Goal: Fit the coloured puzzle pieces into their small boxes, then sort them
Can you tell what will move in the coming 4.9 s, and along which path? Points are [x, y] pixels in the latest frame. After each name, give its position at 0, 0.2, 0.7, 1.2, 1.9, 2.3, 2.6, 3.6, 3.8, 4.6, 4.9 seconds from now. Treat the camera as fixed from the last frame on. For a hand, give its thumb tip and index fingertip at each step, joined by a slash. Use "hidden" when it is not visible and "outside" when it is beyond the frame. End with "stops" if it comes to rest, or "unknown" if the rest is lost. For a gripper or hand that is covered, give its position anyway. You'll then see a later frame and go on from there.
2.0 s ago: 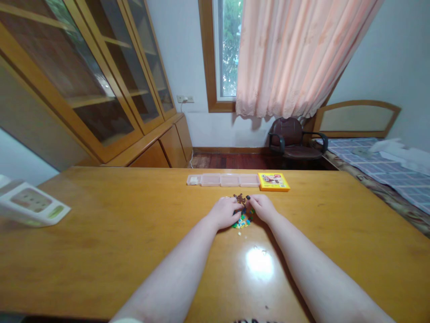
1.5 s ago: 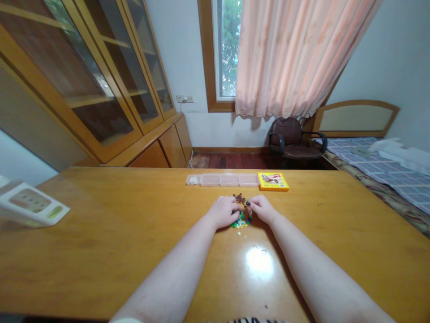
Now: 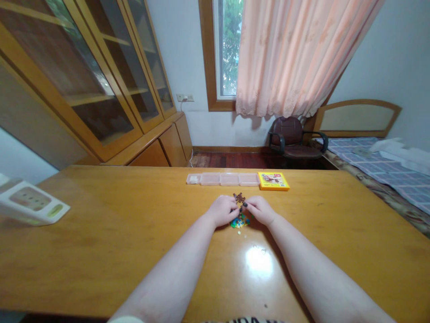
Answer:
left hand: [240, 210]/[236, 215] [234, 200]/[231, 208] [227, 201]/[230, 199] [219, 215]/[228, 213] [219, 216]/[229, 213] [222, 215]/[230, 212] [228, 221]/[238, 210] [231, 222]/[233, 205] [228, 218]/[227, 201] [223, 212]/[229, 210] [221, 211]/[225, 214]
right hand: [243, 204]/[245, 215] [243, 203]/[244, 214] [242, 206]/[244, 215] [241, 215]/[233, 214] [241, 213]/[236, 217] [239, 206]/[242, 213] [240, 204]/[241, 211] [238, 206]/[239, 213] [239, 205]/[239, 212] [236, 210]/[235, 216] [237, 205]/[238, 212]

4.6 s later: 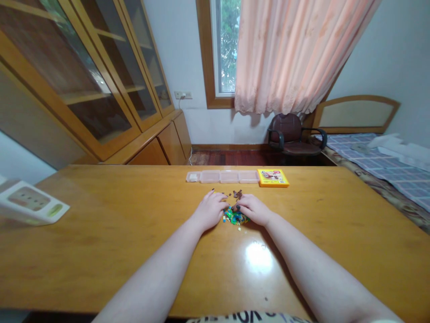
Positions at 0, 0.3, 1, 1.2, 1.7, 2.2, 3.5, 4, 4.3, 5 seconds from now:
left hand: [223, 209]/[230, 207] [222, 208]/[225, 211] [214, 212]/[222, 209] [215, 211]/[224, 205] [216, 212]/[225, 204] [226, 210]/[232, 203] [223, 212]/[227, 218] [221, 209]/[227, 212] [222, 209]/[228, 211] [222, 210]/[226, 215]
right hand: [237, 207]/[235, 213] [238, 202]/[238, 209] [240, 200]/[238, 208] [240, 200]/[238, 208] [240, 200]/[238, 208] [244, 195]/[244, 204] [237, 206]/[238, 212] [236, 208]/[234, 212] [235, 213]/[233, 216] [235, 211]/[238, 217]

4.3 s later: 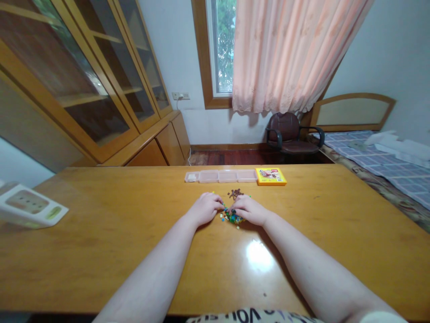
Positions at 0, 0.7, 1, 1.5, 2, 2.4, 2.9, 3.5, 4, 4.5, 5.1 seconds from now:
right hand: [232, 211]/[231, 215] [233, 209]/[236, 216] [239, 199]/[238, 207] [233, 208]/[233, 213] [233, 209]/[227, 208] [233, 206]/[233, 211] [233, 209]/[228, 209] [235, 207]/[229, 205] [238, 209]/[231, 212] [238, 206]/[233, 211] [238, 202]/[235, 207]

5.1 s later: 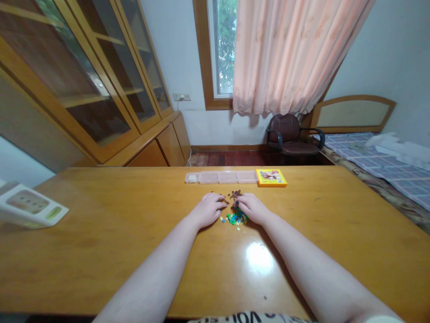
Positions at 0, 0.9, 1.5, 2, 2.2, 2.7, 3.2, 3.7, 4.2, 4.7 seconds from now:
left hand: [219, 210]/[228, 207] [222, 212]/[232, 207] [222, 215]/[227, 221] [222, 216]/[231, 219] [221, 215]/[231, 217] [220, 213]/[229, 214] [221, 214]/[230, 217] [222, 216]/[230, 219] stops
right hand: [238, 203]/[235, 208] [239, 201]/[240, 209] [238, 206]/[240, 216] [237, 204]/[238, 212] [238, 202]/[239, 210] [236, 207]/[234, 212] [235, 209]/[236, 217] [236, 209]/[237, 218] [235, 211]/[237, 219] [236, 204]/[235, 210]

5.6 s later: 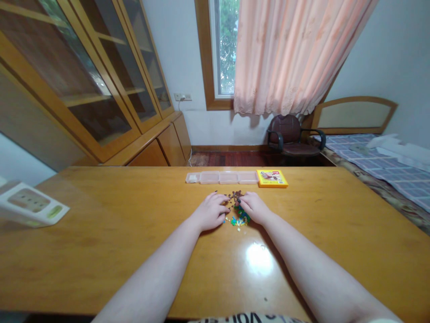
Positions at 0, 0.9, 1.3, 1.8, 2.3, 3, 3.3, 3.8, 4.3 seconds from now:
left hand: [224, 215]/[231, 213] [225, 215]/[231, 216] [226, 217]/[233, 218] [225, 220]/[233, 222] [225, 220]/[233, 221] [222, 214]/[230, 210] [219, 208]/[225, 204] [218, 205]/[218, 191] [220, 216]/[218, 200]
right hand: [238, 201]/[238, 208] [237, 202]/[237, 209] [238, 202]/[241, 211] [236, 207]/[236, 217] [237, 208]/[238, 221] [247, 192]/[242, 200] [239, 200]/[238, 209] [255, 188]/[252, 195] [255, 193]/[253, 202]

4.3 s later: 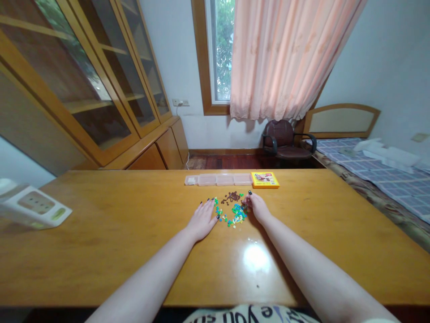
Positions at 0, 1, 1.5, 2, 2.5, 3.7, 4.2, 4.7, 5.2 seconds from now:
pile of small multicoloured puzzle pieces: [234, 214] [233, 215] [232, 215] [234, 215] [233, 217] [230, 223] [238, 225] [233, 223] [238, 227]
left hand: [217, 216]/[215, 200] [220, 226]/[218, 209] [220, 219]/[217, 204] [224, 224]/[223, 208] [224, 219]/[222, 204] [227, 227]/[228, 210] [239, 233]/[240, 214] [227, 237]/[227, 209] [238, 237]/[244, 217]
right hand: [249, 194]/[247, 202] [247, 199]/[248, 212] [247, 196]/[245, 208] [239, 193]/[239, 204] [237, 195]/[236, 207] [245, 194]/[239, 205] [259, 194]/[251, 204] [259, 193]/[251, 203] [246, 197]/[245, 198]

